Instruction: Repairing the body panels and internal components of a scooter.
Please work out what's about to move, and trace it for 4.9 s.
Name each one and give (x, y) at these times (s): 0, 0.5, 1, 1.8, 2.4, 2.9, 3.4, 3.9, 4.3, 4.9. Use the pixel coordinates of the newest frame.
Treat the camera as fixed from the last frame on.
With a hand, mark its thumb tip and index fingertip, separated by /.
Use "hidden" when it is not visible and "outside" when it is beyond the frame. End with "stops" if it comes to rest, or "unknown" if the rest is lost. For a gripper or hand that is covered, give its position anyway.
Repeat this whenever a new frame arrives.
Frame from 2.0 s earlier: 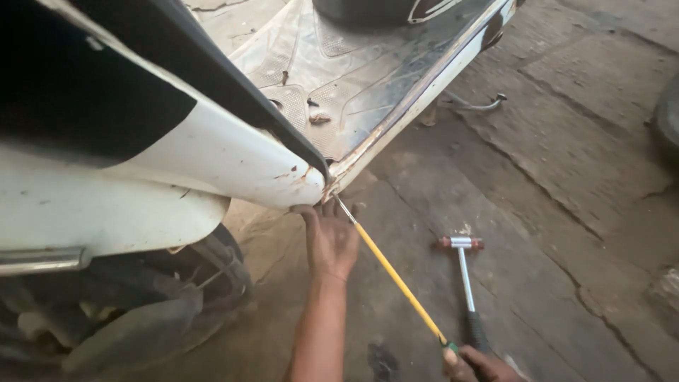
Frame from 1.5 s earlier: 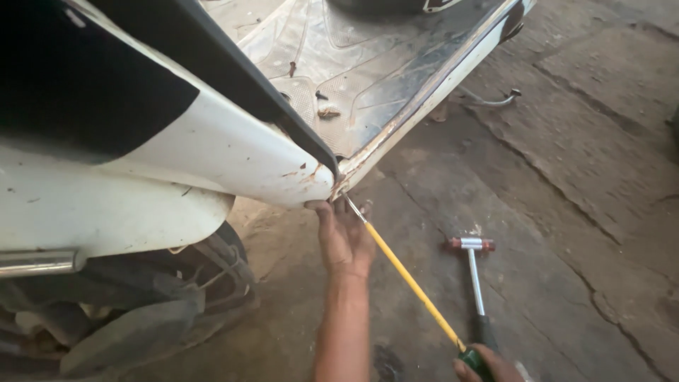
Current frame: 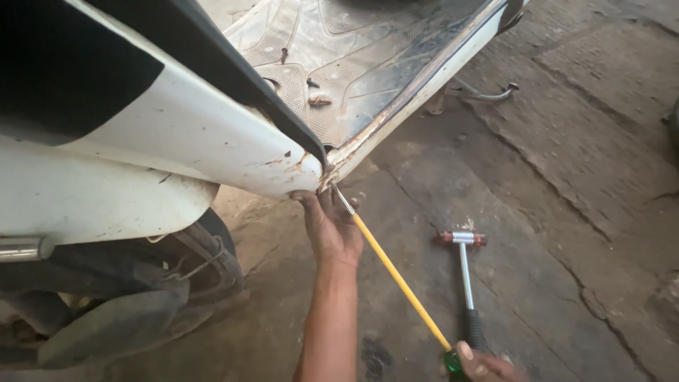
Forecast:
long yellow screwdriver with green handle: (402, 284) (404, 283) (407, 280) (418, 302) (433, 316) (452, 330) (443, 316) (429, 315) (438, 341) (432, 318)
left hand: (297, 198)/(313, 172) (305, 198)/(315, 170) (409, 276)/(425, 263) outside/(470, 369) outside outside outside outside outside outside

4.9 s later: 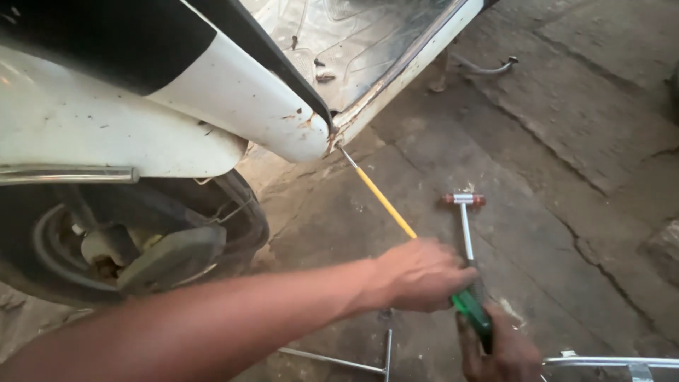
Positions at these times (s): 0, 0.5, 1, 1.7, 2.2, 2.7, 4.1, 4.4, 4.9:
long yellow screwdriver with green handle: (412, 235) (408, 215) (401, 229) (411, 241) (414, 231) (402, 222) (392, 227) (391, 232) (383, 227)
left hand: (452, 298)/(452, 286) (452, 268)/(448, 249) (429, 276)/(443, 259) (452, 308)/(467, 292) (411, 207)/(409, 191) (390, 221)/(417, 210) (358, 341)/(354, 322) (358, 371)/(350, 349) (364, 274)/(385, 270)
right hand: (469, 312)/(488, 300) (462, 297)/(473, 291) (451, 268)/(436, 290) (514, 256)/(492, 251) (457, 269)/(477, 256) (433, 274)/(448, 258) (419, 271)/(430, 268) (420, 281)/(426, 286) (413, 274)/(413, 286)

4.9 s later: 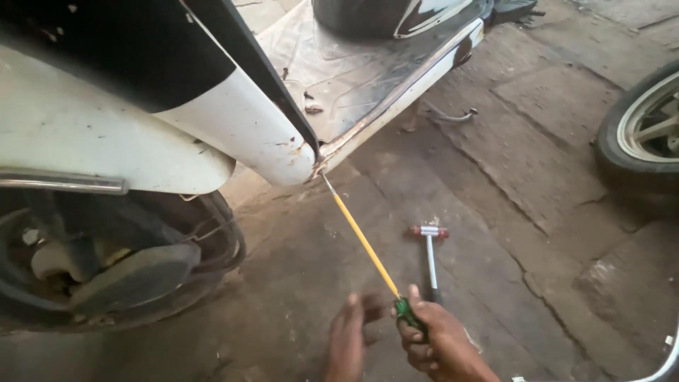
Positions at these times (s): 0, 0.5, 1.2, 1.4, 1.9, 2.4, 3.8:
long yellow screwdriver with green handle: (371, 255) (378, 255) (384, 253) (376, 255) (387, 253) (396, 263) (383, 256)
left hand: (348, 299)/(366, 297) (376, 251)/(390, 247) (387, 246)/(387, 254) (379, 252)/(391, 249) (391, 250)/(396, 248) (351, 202)/(346, 185) (379, 231)/(377, 241)
right hand: (398, 299)/(396, 312) (417, 302)/(405, 315) (414, 308)/(410, 313) (416, 301)/(406, 321) (427, 301)/(429, 295) (432, 317)/(436, 296) (422, 303)/(411, 315)

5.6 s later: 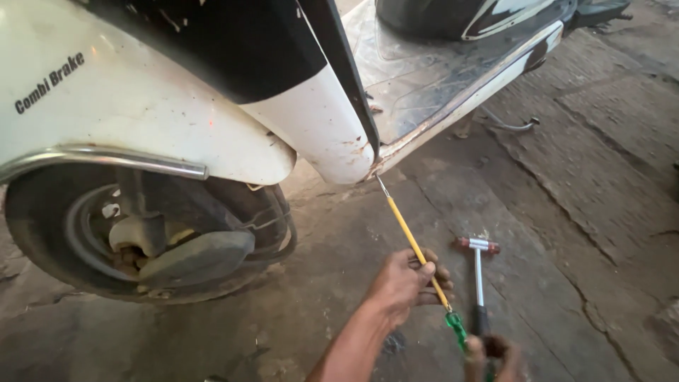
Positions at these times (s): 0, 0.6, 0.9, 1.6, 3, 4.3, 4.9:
left hand: (430, 263)/(435, 259) (418, 232)/(405, 218) (385, 190)/(384, 177) (378, 186)/(382, 177) (420, 228)/(410, 235) (405, 204)/(400, 207) (395, 215)/(393, 214)

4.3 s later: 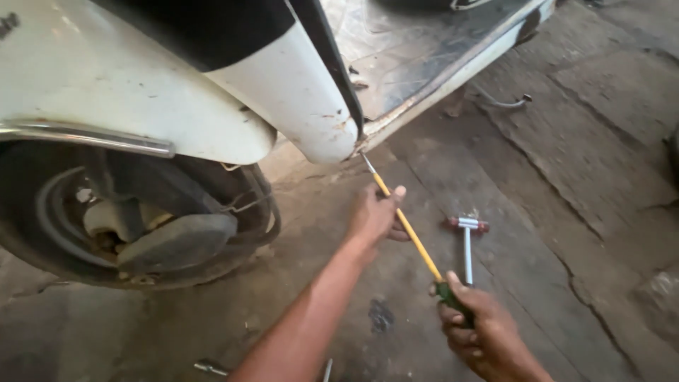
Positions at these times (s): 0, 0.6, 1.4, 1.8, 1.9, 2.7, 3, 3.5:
long yellow screwdriver with green handle: (416, 242) (412, 244) (405, 251) (411, 243) (411, 243) (421, 241) (423, 240) (464, 261)
left hand: (401, 191)/(397, 195) (393, 204)/(391, 202) (389, 196)/(350, 175) (392, 191)/(356, 176) (386, 185)/(358, 178) (397, 186)/(367, 174) (398, 189)/(370, 181) (378, 182)/(382, 152)
right hand: (441, 294)/(455, 286) (442, 288)/(424, 291) (427, 292)/(426, 283) (421, 289)/(413, 296) (427, 285)/(418, 293) (456, 280)/(451, 281) (439, 282)/(441, 283) (474, 308)/(497, 292)

